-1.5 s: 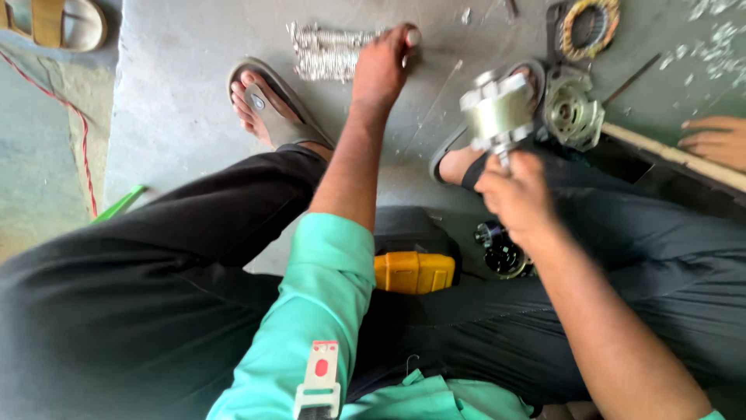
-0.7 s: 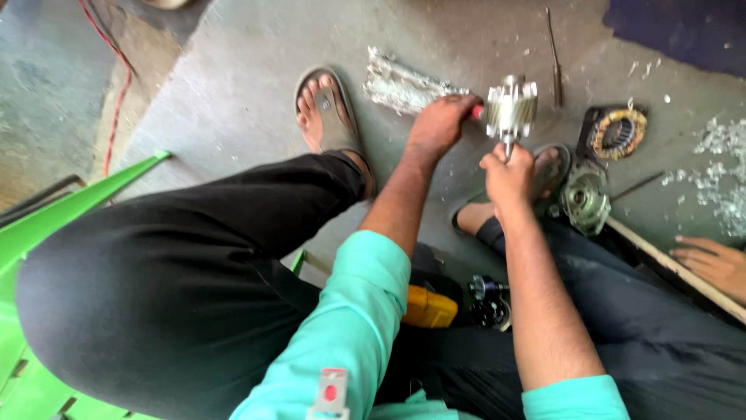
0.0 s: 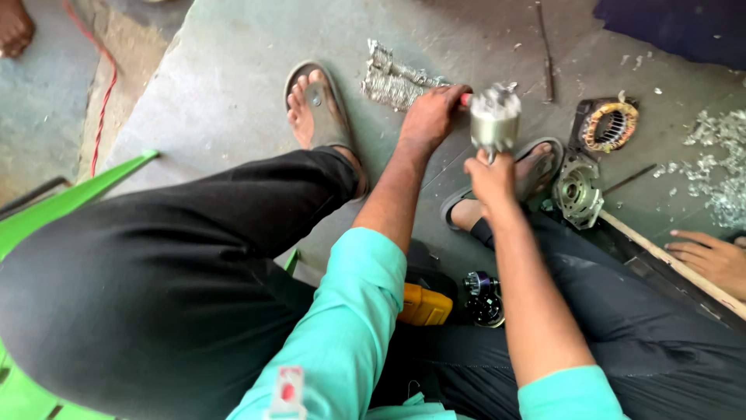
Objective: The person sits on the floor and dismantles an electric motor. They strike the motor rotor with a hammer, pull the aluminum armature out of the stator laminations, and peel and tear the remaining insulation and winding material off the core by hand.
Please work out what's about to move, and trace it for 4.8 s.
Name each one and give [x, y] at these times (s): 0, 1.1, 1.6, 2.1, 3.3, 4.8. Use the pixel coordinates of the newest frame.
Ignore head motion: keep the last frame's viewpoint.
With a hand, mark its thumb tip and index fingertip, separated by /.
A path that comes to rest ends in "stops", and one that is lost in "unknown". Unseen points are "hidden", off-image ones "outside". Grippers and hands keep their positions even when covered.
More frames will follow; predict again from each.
silver motor rotor with shaft: [494, 118] [520, 118] [663, 181] [576, 187] [482, 204] hidden
red chisel: [465, 100] [460, 88] [452, 82] [407, 154] [461, 187] [461, 187]
crushed aluminum finned core with copper tubes: [399, 82] [399, 82] [399, 82] [399, 82] [412, 82] [583, 397]
left hand: [465, 100]/[472, 88] [470, 85]/[469, 68] [464, 62]/[458, 45] [416, 118]/[412, 121] [421, 77]/[378, 76] [535, 343]/[542, 318]
right hand: [475, 162]/[488, 162] [477, 173]/[496, 167] [574, 246]/[608, 265] [531, 253]/[559, 256] [478, 247]/[494, 255] [597, 352]/[657, 304]

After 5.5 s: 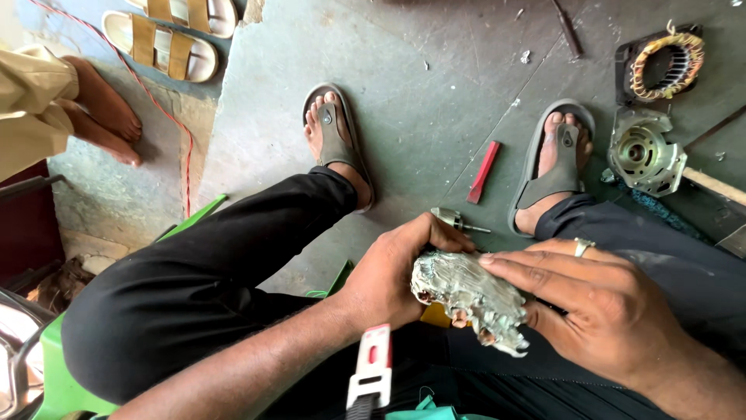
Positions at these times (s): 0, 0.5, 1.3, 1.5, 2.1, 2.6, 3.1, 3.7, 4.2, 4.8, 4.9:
crushed aluminum finned core with copper tubes: [470, 296] [458, 281] [462, 271] [460, 272] [480, 283] [496, 304] [484, 286] [491, 296] [420, 250] [468, 293] [458, 287]
left hand: [463, 305]/[451, 251] [452, 277]/[459, 235] [472, 306]/[467, 252] [474, 317]/[459, 219] [458, 332]/[456, 245] [433, 287]/[460, 260] [453, 330]/[440, 244] [441, 316]/[438, 242] [401, 252]/[393, 203] [467, 320]/[443, 236] [463, 320]/[435, 241]
right hand: [512, 307]/[487, 258] [499, 310]/[488, 253] [558, 259]/[569, 243] [558, 264]/[573, 248] [572, 270]/[593, 258] [543, 304]/[551, 274] [547, 283]/[557, 258] [569, 258]/[566, 249] [622, 207]/[644, 175] [579, 252]/[591, 213] [549, 273]/[562, 235]

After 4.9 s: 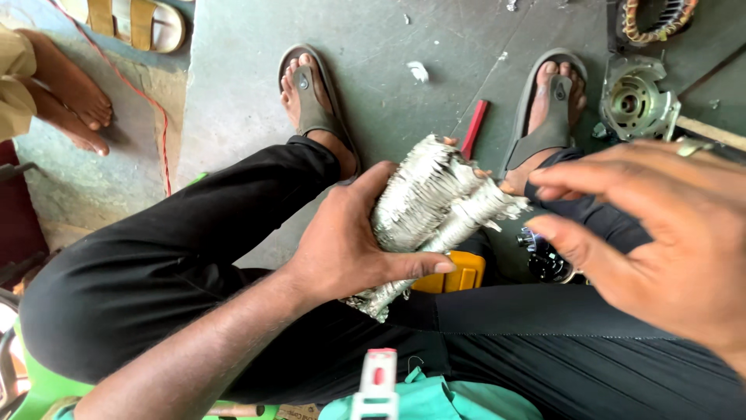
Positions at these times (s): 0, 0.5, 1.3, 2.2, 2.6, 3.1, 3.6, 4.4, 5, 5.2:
crushed aluminum finned core with copper tubes: [429, 218] [429, 217] [425, 226] [433, 115] [384, 134] [474, 92] [376, 154] [504, 310] [378, 94] [374, 109]
left hand: [447, 272]/[416, 193] [445, 284]/[416, 202] [440, 289]/[423, 199] [410, 182]/[365, 109] [398, 191]/[347, 118] [440, 189]/[399, 55] [403, 243]/[409, 92] [434, 310]/[465, 227] [378, 178]/[304, 85] [381, 196]/[315, 116]
right hand: [537, 213]/[550, 169] [538, 205]/[539, 194] [527, 219]/[530, 198] [672, 89]/[712, 85] outside [616, 127]/[668, 33] [579, 5]/outside unknown

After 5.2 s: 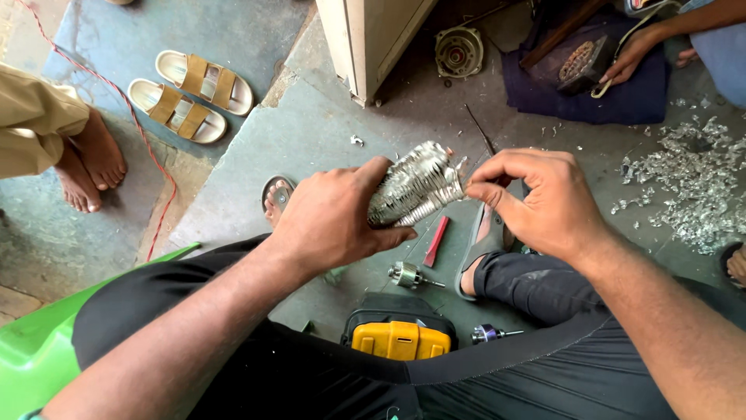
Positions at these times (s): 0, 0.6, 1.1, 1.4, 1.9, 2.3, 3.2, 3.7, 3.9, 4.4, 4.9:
crushed aluminum finned core with copper tubes: [414, 189] [416, 188] [423, 180] [418, 198] [420, 201] [417, 208] [414, 198] [427, 200] [424, 220] [412, 249] [423, 236]
left hand: [411, 237]/[378, 189] [427, 228]/[393, 188] [430, 223]/[398, 176] [439, 235]/[421, 171] [437, 247]/[406, 170] [440, 248]/[405, 173] [433, 229]/[399, 166] [439, 238]/[412, 156] [441, 244]/[426, 182] [423, 274]/[445, 211] [415, 279]/[432, 195]
right hand: [472, 188]/[476, 181] [480, 184]/[486, 173] [486, 197]/[491, 167] [485, 197]/[497, 171] [489, 183]/[496, 174] [482, 185]/[492, 175] [472, 176]/[495, 177] [498, 158]/[508, 163] [495, 164]/[515, 164] [487, 220]/[504, 208] [488, 212]/[477, 211]

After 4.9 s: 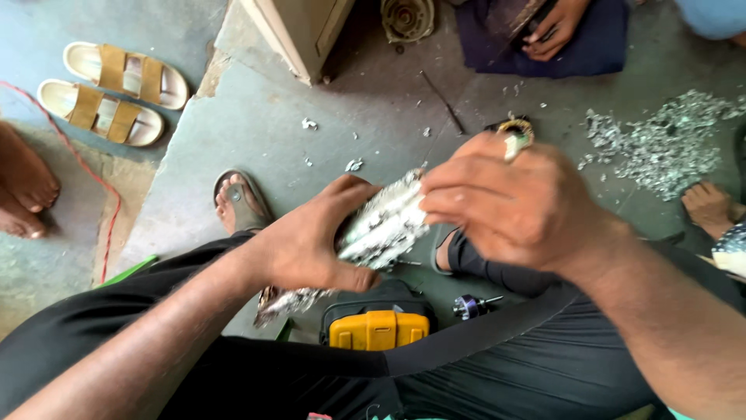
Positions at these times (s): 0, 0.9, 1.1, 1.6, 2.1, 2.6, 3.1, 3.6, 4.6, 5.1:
crushed aluminum finned core with copper tubes: [373, 233] [388, 212] [396, 223] [378, 239] [368, 227] [373, 234] [364, 222] [376, 259] [349, 248] [373, 317]
left hand: [371, 281]/[383, 182] [373, 251]/[399, 175] [384, 274]/[404, 224] [360, 278]/[382, 235] [331, 253]/[347, 223] [340, 266]/[359, 212] [332, 256]/[353, 203] [340, 291]/[385, 248] [312, 275]/[336, 221] [324, 340]/[349, 291]
right hand: [438, 201]/[426, 202] [425, 181]/[433, 175] [428, 184]/[439, 178] [420, 226]/[418, 210] [413, 230]/[409, 226] [401, 213]/[404, 209] [404, 214]/[408, 209] [418, 236]/[425, 232] [395, 238]/[399, 238] [422, 303]/[424, 299]

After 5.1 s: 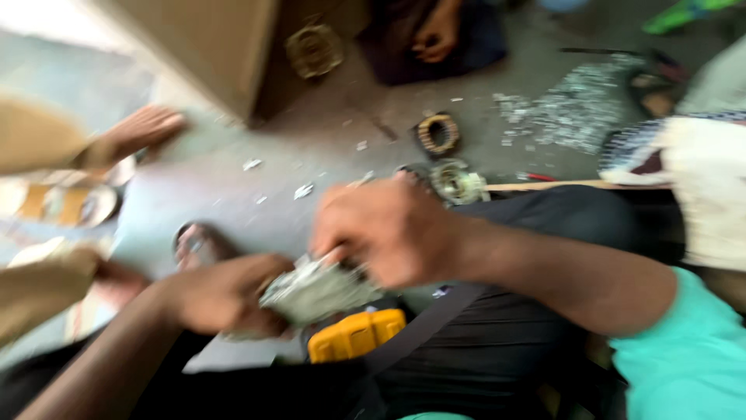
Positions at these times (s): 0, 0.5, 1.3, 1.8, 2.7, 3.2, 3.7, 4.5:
crushed aluminum finned core with copper tubes: [312, 294] [309, 314] [317, 266] [300, 272] [312, 234] [321, 242] [323, 262] [315, 248]
left hand: [281, 336]/[302, 290] [300, 351]/[334, 322] [293, 314]/[332, 243] [278, 313]/[308, 260] [300, 276]/[308, 194] [289, 287]/[323, 199] [289, 309]/[344, 240] [288, 286]/[310, 206]
right hand: [334, 255]/[329, 248] [359, 272]/[363, 272] [376, 209]/[389, 209] [406, 120]/[418, 113] [363, 222]/[361, 202] [368, 218]/[373, 200] [375, 238]/[381, 218] [358, 220]/[367, 204]

